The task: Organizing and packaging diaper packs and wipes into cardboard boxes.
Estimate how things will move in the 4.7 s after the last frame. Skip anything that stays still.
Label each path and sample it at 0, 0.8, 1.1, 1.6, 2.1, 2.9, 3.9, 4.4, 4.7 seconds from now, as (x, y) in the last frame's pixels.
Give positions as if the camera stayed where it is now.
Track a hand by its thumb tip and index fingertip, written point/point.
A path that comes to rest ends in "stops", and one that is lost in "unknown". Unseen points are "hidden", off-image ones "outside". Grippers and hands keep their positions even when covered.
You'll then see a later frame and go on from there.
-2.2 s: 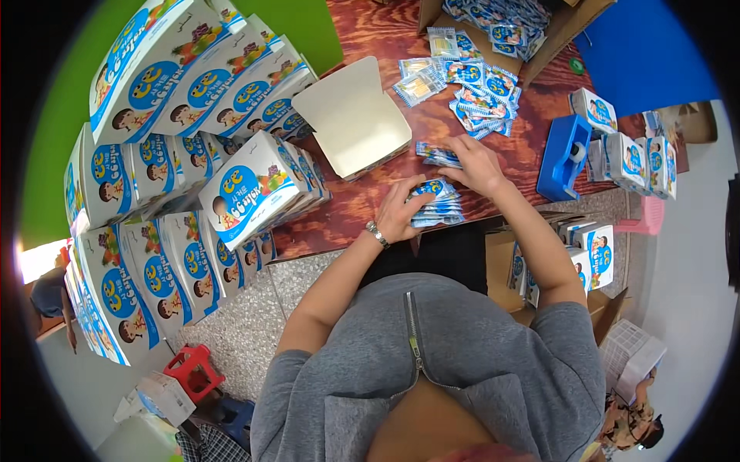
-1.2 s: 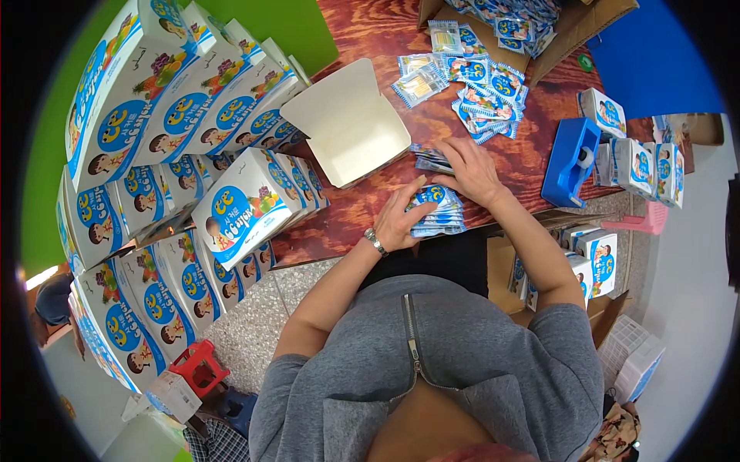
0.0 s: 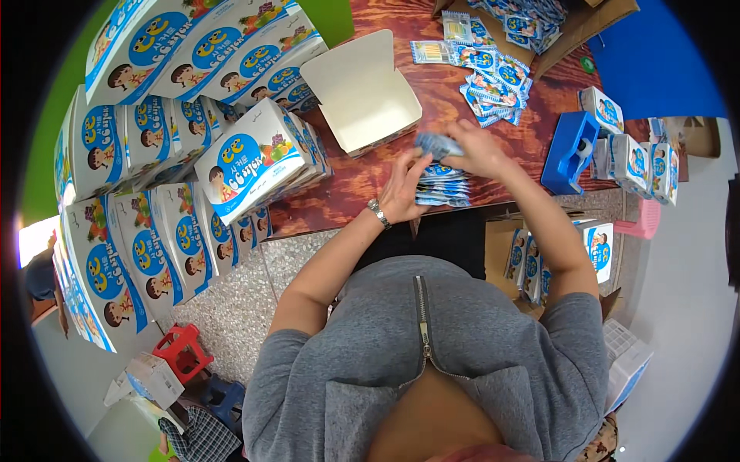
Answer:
stack of blue and white sachets: (442, 185) (435, 166) (424, 117) (376, 112) (368, 122) stops
stack of blue and white sachets: hidden hidden hidden hidden (489, 95) (472, 130) (468, 87) (423, 54) (428, 60)
left hand: (435, 202)/(432, 160) (433, 190)/(429, 139) (371, 153)/(371, 138) (404, 176)/(406, 164) (385, 164)/(389, 146) (444, 185)/(446, 153) (435, 210)/(442, 200) (431, 211)/(438, 202) (438, 212)/(445, 205)
right hand: (446, 160)/(444, 132) (449, 190)/(429, 140) (417, 147)/(428, 74) (374, 131)/(368, 90) (473, 106)/(474, 79) (482, 142)/(473, 113) (460, 101)/(453, 70) (430, 66)/(427, 47) (436, 68)/(426, 45)

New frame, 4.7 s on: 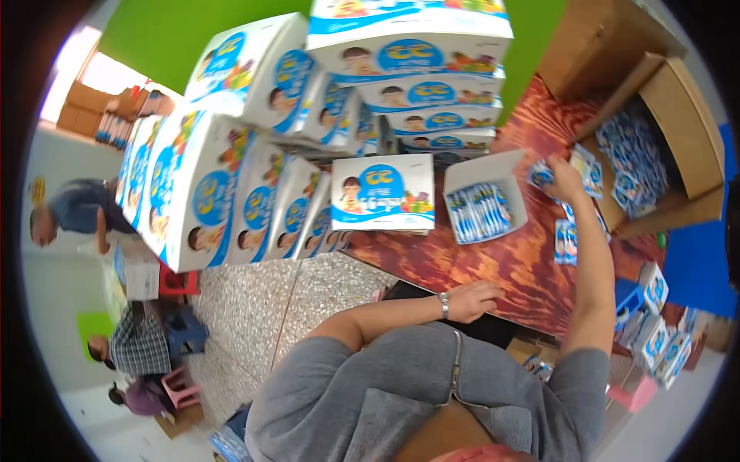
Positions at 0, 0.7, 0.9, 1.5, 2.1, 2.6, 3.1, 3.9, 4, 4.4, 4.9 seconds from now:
stack of blue and white sachets: (543, 176) (519, 265) (517, 271) (505, 280) stops
left hand: (484, 307)/(493, 304) (506, 272)/(518, 231) (505, 275)/(519, 244) (495, 283)/(505, 262) (495, 287)/(503, 267) (493, 287)/(501, 267) (492, 288)/(501, 267) (495, 288)/(504, 268) (494, 288)/(504, 268) (492, 290)/(502, 271) (490, 285)/(494, 271)
right hand: (546, 186)/(548, 162) (518, 281)/(530, 253) (516, 284)/(530, 258) (564, 234)/(578, 224) (553, 253)/(569, 234) (535, 268)/(549, 240) (576, 240)/(590, 228) (565, 239)/(590, 226) (568, 238)/(590, 227) (556, 250)/(577, 238) (512, 275)/(527, 239)

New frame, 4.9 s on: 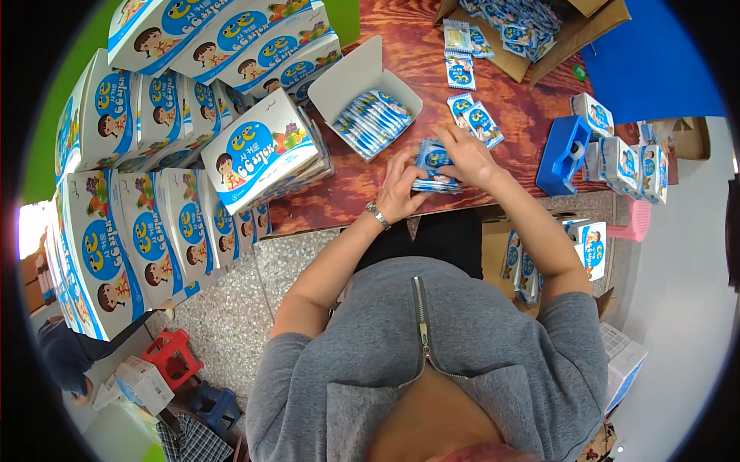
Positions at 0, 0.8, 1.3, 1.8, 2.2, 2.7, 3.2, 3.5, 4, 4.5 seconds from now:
left hand: (427, 190)/(422, 175) (427, 195)/(424, 181) (427, 196)/(441, 160) (434, 193)/(441, 164) (434, 197)/(441, 170) (428, 201)/(437, 172) (429, 205)/(442, 173) (428, 206)/(441, 175) (430, 200)/(442, 169) (433, 205)/(446, 178)
right hand: (444, 169)/(438, 128) (445, 178)/(448, 158) (448, 144)/(447, 140) (445, 127)/(466, 109) (450, 129)/(467, 106) (440, 83)/(458, 68) (446, 43)/(473, 33) (443, 46)/(466, 29) (445, 40)/(462, 15) (455, 69)/(464, 42)

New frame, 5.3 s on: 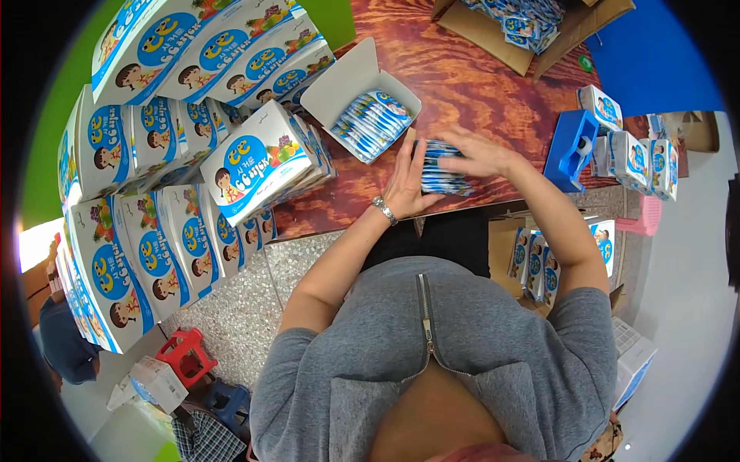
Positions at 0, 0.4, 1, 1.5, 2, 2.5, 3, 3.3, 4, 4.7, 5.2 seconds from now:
white and blue printed lidded box: (365, 111) (365, 111) (371, 115) (373, 114) (378, 111) (378, 112) (373, 113) (408, 115) (423, 131) (423, 146) (419, 150)
stack of blue and white sachets: (443, 167) (433, 170) (431, 122) (381, 114) (384, 109) (390, 112) (385, 117) (399, 124) (429, 141) hidden hidden
left hand: (441, 195)/(425, 139) (437, 192)/(423, 135) (397, 165)/(395, 162) (398, 176)/(397, 167) (420, 158)/(407, 114) (430, 145)/(409, 106) (431, 139)/(404, 103) (443, 144)/(419, 95) (437, 190)/(461, 139) (425, 184)/(441, 143) (428, 178)/(434, 145)
right hand: (444, 173)/(431, 137) (444, 197)/(427, 142) (432, 152)/(438, 89) (391, 131)/(377, 94) (383, 143)/(383, 94) (421, 97)/(414, 67) (408, 102)/(394, 84) (428, 111)/(410, 96) (478, 117)/(466, 113) (403, 119)/(383, 114) (401, 132)/(376, 117)

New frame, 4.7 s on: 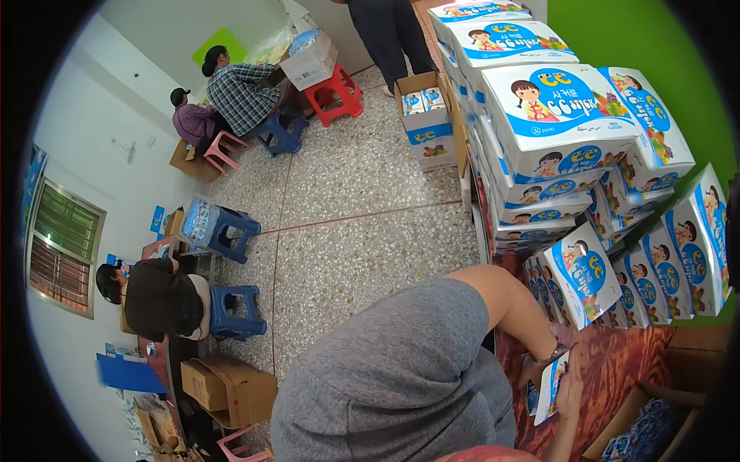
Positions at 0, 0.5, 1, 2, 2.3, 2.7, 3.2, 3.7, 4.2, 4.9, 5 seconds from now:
left hand: (515, 384)/(544, 395) (520, 387)/(548, 393) (527, 383)/(573, 371) (524, 386)/(569, 357) (516, 386)/(548, 378) (507, 380)/(559, 377) (521, 369)/(552, 374) (518, 379)/(556, 374) (517, 383)/(546, 383) (522, 366)/(546, 374) (523, 366)/(548, 374)
right hand: (574, 372)/(577, 351) (567, 373)/(578, 348) (540, 381)/(566, 360) (516, 376)/(558, 366) (521, 377)/(552, 366) (518, 391)/(556, 375) (529, 387)/(546, 372) (523, 387)/(544, 374) (520, 392)/(547, 385) (515, 402)/(537, 383) (517, 403)/(540, 384)

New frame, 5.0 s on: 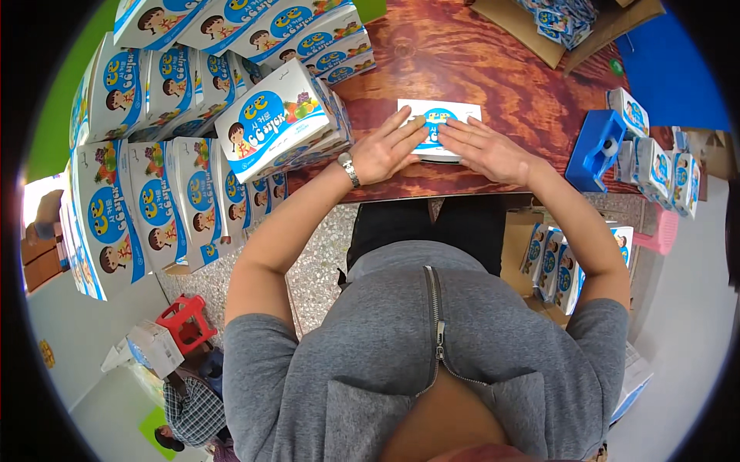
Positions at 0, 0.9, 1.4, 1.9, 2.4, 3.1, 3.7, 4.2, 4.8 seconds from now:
white and blue printed lidded box: (438, 129) (437, 131) (430, 124) (436, 124) (438, 124) (443, 118) (440, 121) (436, 121) (461, 117)
left hand: (415, 161)/(427, 130) (418, 166)/(431, 140) (426, 158)/(431, 148) (428, 153)/(434, 146) (429, 154)/(434, 145) (443, 152)/(449, 142) (436, 154)/(452, 142) (441, 154)/(444, 143) (415, 161)/(418, 143)
right hand: (465, 164)/(439, 139) (462, 163)/(436, 145) (481, 158)/(473, 143) (597, 174)/(591, 178) (593, 182)/(590, 184) (473, 148)/(472, 148) (449, 156)/(459, 148) (455, 158)/(455, 134) (474, 150)/(427, 91)

